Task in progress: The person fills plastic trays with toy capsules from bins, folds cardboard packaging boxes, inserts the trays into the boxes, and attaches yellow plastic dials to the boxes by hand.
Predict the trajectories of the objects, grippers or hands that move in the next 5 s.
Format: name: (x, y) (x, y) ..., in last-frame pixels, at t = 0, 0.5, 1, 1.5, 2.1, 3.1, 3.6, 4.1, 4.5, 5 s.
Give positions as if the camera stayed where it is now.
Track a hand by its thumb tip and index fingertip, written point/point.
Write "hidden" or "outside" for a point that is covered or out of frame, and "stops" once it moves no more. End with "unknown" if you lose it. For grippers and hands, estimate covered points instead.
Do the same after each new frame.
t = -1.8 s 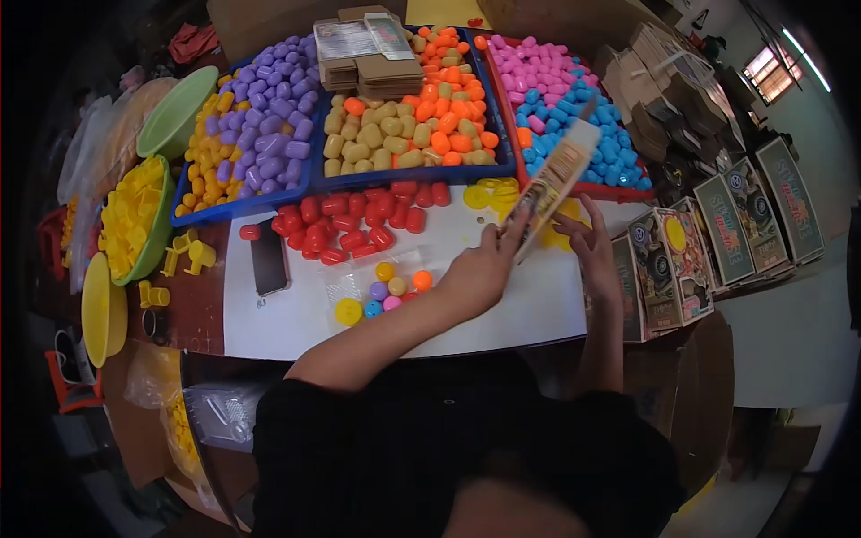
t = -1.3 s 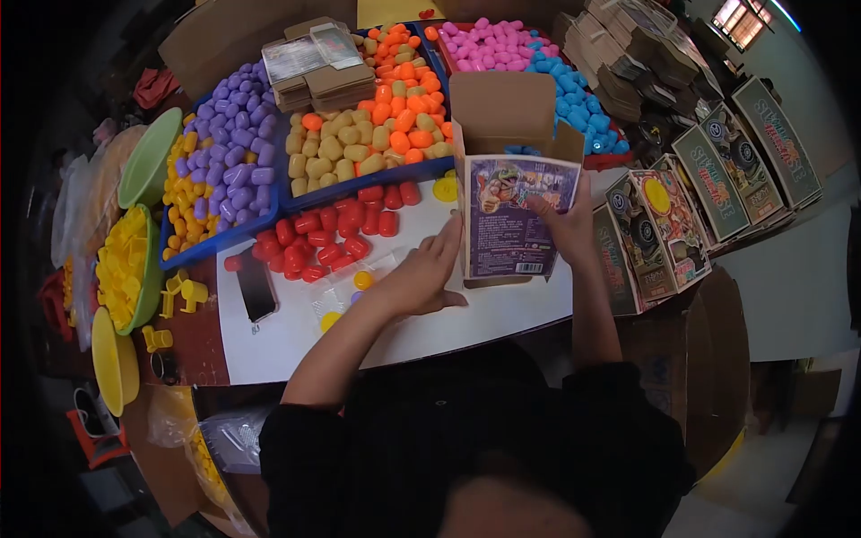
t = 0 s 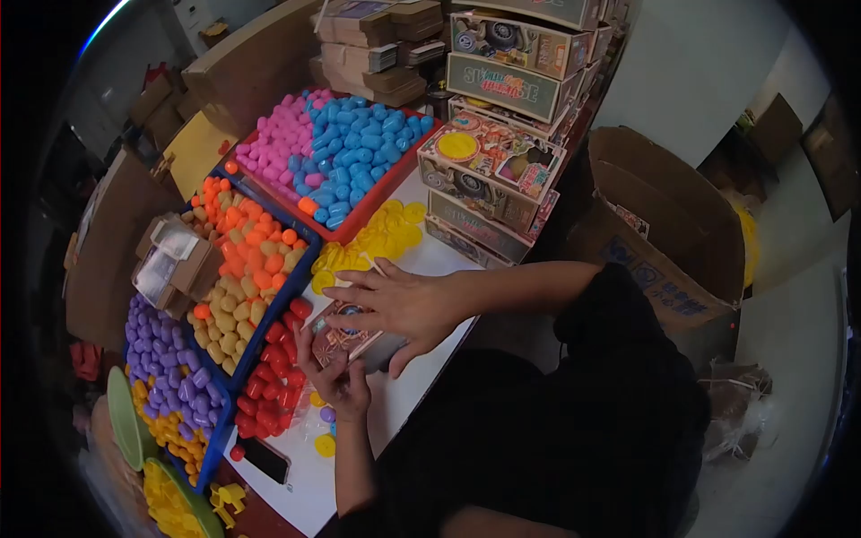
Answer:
printed cardboard toy box: (352, 336) (398, 274) (387, 319) (359, 350) (345, 380) (340, 386) (358, 399) (353, 391) (352, 387) (340, 397)
yellow plastic dial: hidden hidden hidden hidden hidden hidden hidden (315, 288) (324, 357) (350, 383)
left hand: (359, 357)/(332, 352) (338, 356)/(323, 335) (356, 428)/(299, 374) (344, 440)/(294, 386) (322, 451)/(313, 449) (337, 449)/(342, 443) (322, 421)/(347, 411) (374, 444)/(343, 420) (375, 433)/(346, 410) (370, 433)/(322, 408)
right hand: (394, 370)/(331, 322) (439, 268)/(438, 208) (382, 373)/(381, 362) (356, 388)/(361, 388) (341, 426)/(345, 424) (342, 430)/(346, 430) (381, 426)/(350, 410) (324, 285)/(320, 282) (329, 353)/(320, 344) (367, 387)/(350, 378)

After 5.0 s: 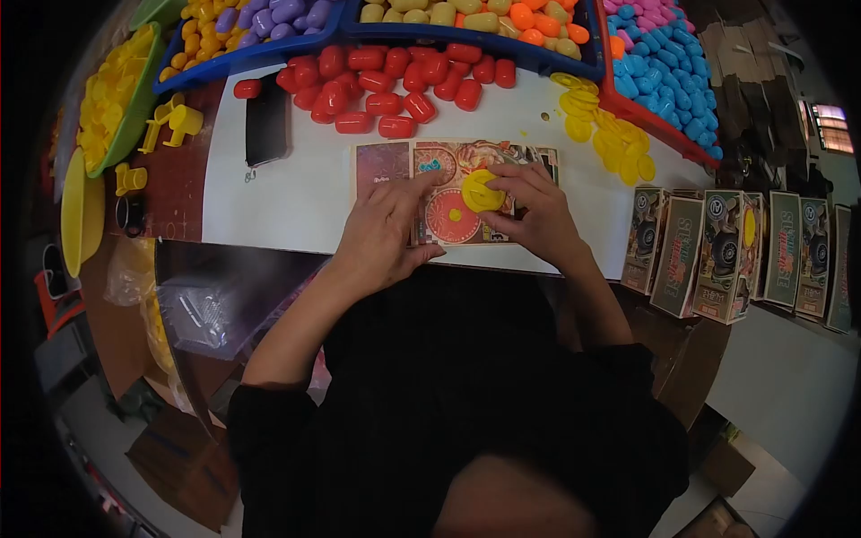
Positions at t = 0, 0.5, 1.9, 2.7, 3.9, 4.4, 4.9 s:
printed cardboard toy box: (471, 192) (476, 197) (606, 176) (580, 179) (547, 154) (556, 159) (567, 169)
yellow plastic dial: (483, 191) (455, 223) hidden hidden hidden hidden hidden
left hand: (434, 251)/(442, 177) (440, 232)/(431, 185) (569, 139)/(562, 91) (587, 204)/(629, 150) outside outside unknown
right hand: (488, 213)/(494, 189) (472, 241)/(465, 213) (651, 206)/(657, 182) (603, 216)/(619, 166) (561, 247)/(610, 175) (568, 250)/(621, 172) (579, 231)/(640, 129)

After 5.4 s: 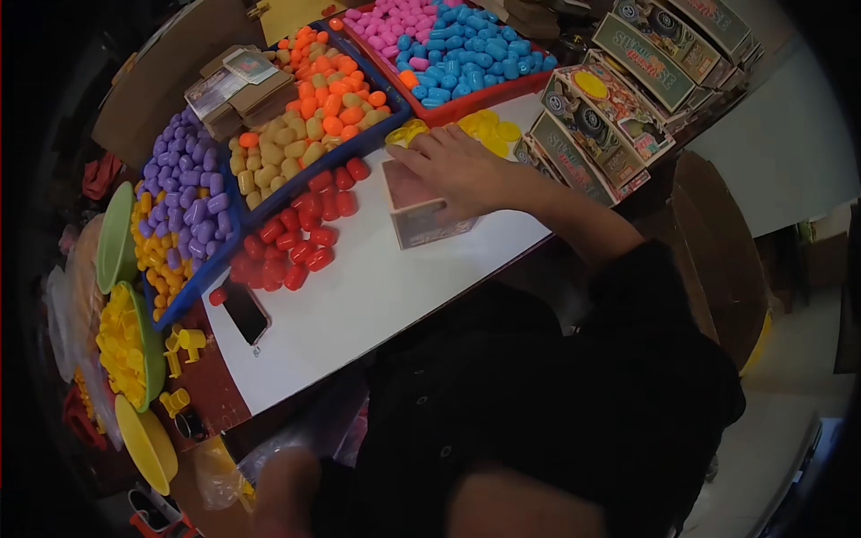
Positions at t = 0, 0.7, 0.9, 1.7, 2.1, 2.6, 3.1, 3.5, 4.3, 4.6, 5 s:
printed cardboard toy box: (430, 199) (617, 82) stops
clear plastic tray: hidden hidden hidden hidden (273, 475) (308, 322) (383, 290) (368, 295) (366, 286) stops
yellow plastic dispenser cup: (192, 342) (192, 342) (192, 342) (192, 342) (192, 342) (192, 342) (181, 335) (339, 328) (345, 316) stops
left hand: (214, 512)/(173, 505) (312, 493)/(298, 493) (314, 479)/(296, 487) (297, 492)/(299, 504) (292, 500)/(295, 517) (214, 383)/(228, 368) (182, 330)/(171, 327) (346, 325)/(327, 311) (335, 315)/(335, 309) stops
right hand: (442, 212)/(398, 147) (695, 149)/(727, 124) (626, 139)/(656, 118) (382, 264)/(371, 267) (325, 453)/(300, 472) (346, 336)/(327, 336) (408, 318)/(388, 313) (390, 328)/(371, 317) (388, 69)/(402, 65) (427, 83)/(415, 72) (424, 84)/(409, 75)

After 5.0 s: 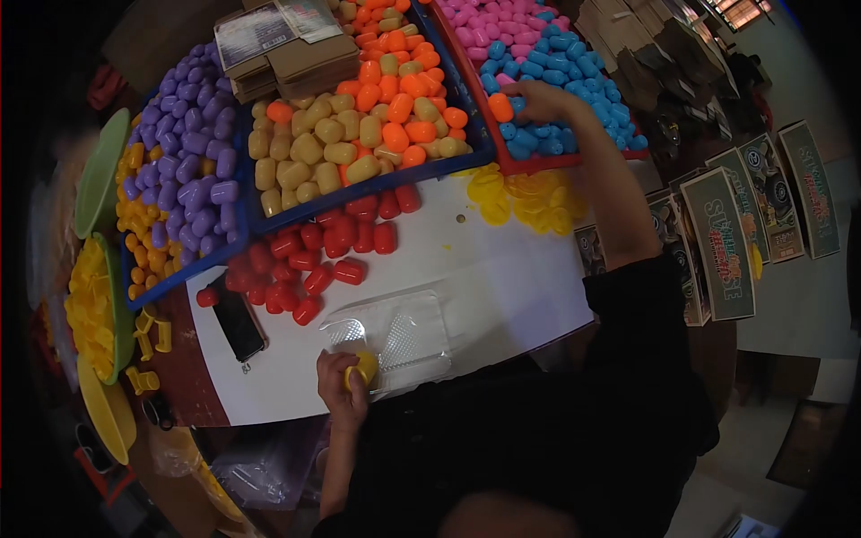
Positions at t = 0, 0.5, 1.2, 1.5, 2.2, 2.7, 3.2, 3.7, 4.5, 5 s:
clear plastic tray: (389, 343) (388, 340) (387, 338) (389, 338) (388, 322) (396, 325) stops
pink toy capsule: hidden hidden (503, 73) (502, 80) (386, 360) stops
red toy capsule: hidden hidden hidden (540, 111) hidden hidden (431, 344) stops
orange toy capsule: (500, 108) (459, 128) stops
orange toy capsule: hidden hidden hidden hidden hidden hidden hidden hidden (414, 90) (444, 228)
tan toy capsule: hidden hidden hidden hidden hidden hidden hidden (375, 107) (418, 70) (431, 190)
left hand: (354, 369)/(354, 362) (353, 368)/(353, 362) (353, 367)/(350, 359) (352, 366)/(350, 358) (357, 354)/(352, 348) (342, 356)/(335, 340) (252, 229)/(247, 212) (229, 181)/(219, 162) (220, 184)/(205, 174) (170, 246)/(154, 240)
right hand: (515, 121)/(499, 100) (505, 76)/(512, 67) (499, 86)/(508, 61) (502, 91)/(505, 67) (401, 363)/(380, 352) (396, 357)/(381, 346) (381, 192)/(375, 157) (375, 116)/(373, 87) (417, 81)/(417, 66) (449, 189)/(434, 173)

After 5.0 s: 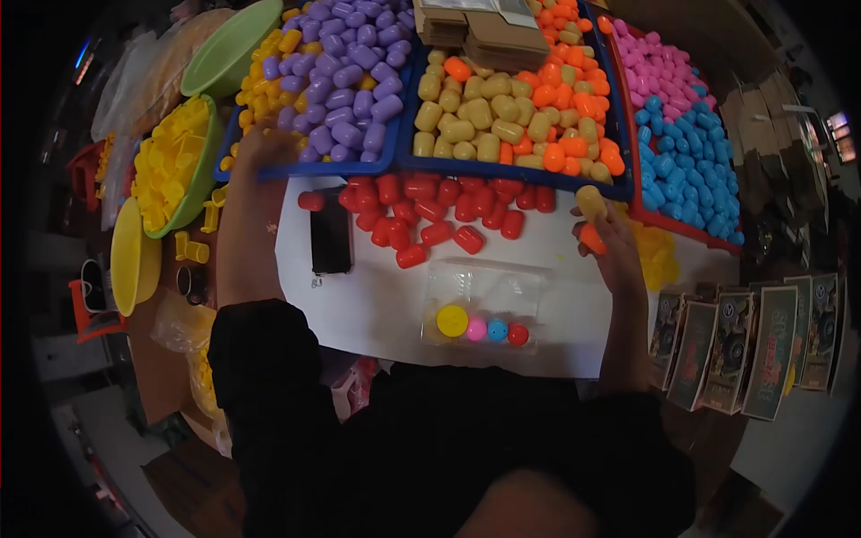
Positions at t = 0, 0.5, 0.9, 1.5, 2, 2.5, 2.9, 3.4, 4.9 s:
clear plastic tray: (484, 307) (484, 307) (484, 307) (484, 307) (487, 312) (469, 309) (454, 306) stops
yellow plastic dispenser cup: (452, 320) (452, 320) (452, 320) (453, 318) (454, 317) (430, 317) (411, 318) stops
pink toy capsule: (476, 330) (476, 330) (476, 330) (476, 330) (476, 330) (455, 332) (438, 328) stops
blue toy capsule: (498, 331) (498, 331) (498, 331) (498, 331) (498, 331) (476, 334) (462, 331) stops
red toy capsule: (518, 334) (518, 334) (518, 334) (518, 334) (518, 334) (498, 336) (483, 333) stops
orange toy capsule: (592, 239) (546, 320) (550, 320) (556, 320) (562, 319) (511, 315) (497, 311) stops
tan toy capsule: (591, 203) (524, 315) (509, 304) (509, 318) (511, 322) (488, 317) (474, 313) stops
purple toy capsule: hidden hidden (448, 288) (501, 291) (506, 301) (483, 297) (468, 291) stops
golden yellow toy capsule: hidden (502, 316) (490, 317) (490, 317) (490, 317) (468, 314) (452, 310) stops
left hand: (288, 139)/(271, 126) (499, 324)/(509, 305) (479, 299)/(480, 283) (502, 303)/(500, 273) (481, 313)/(480, 304) (440, 310)/(437, 298) (419, 311)/(414, 296) (389, 298)/(372, 275) (597, 409)/(611, 345)
right hand: (598, 209)/(587, 189) (534, 313)/(534, 301) (521, 321)/(517, 296) (516, 330)/(531, 322) (549, 328)/(546, 314) (505, 348)/(519, 310) (505, 322)/(508, 301) (579, 98)/(603, 78) (648, 422)/(675, 390)

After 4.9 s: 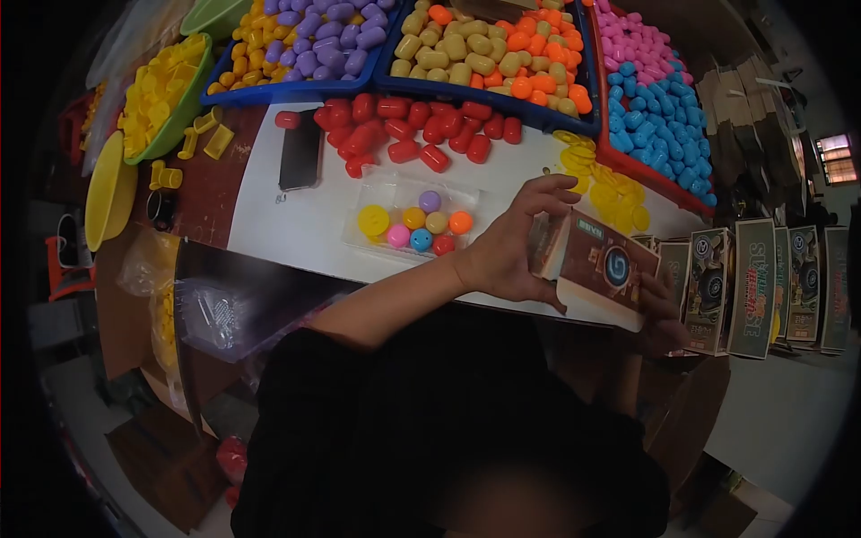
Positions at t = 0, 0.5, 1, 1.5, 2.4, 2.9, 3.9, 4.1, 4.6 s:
clear plastic tray: (412, 217) (412, 217) (412, 217) (412, 217) (414, 228) (380, 225) (502, 252) (496, 252) hidden
blue toy capsule: (421, 239) (421, 239) (421, 239) (421, 239) (417, 243) (402, 246) hidden hidden hidden
printed cardboard toy box: (599, 269) (584, 248) (641, 229) (554, 269) (518, 247) (474, 239) (479, 236) (482, 237) (463, 241)
left hand: (567, 306)/(578, 220) (580, 285)/(581, 212) (547, 225)/(524, 152) (501, 291)/(511, 285) (387, 256)/(431, 175) (362, 220)/(357, 172) (411, 243)/(426, 240) (420, 254)/(435, 250) (407, 189)/(441, 211)
right hand: (628, 340)/(654, 305) (564, 299)/(604, 225) (685, 273)/(715, 240) (559, 318)/(589, 279) (482, 261)/(477, 262) (424, 258)/(423, 253) (427, 258)/(424, 251) (423, 262)/(425, 245) (458, 285)/(457, 240)

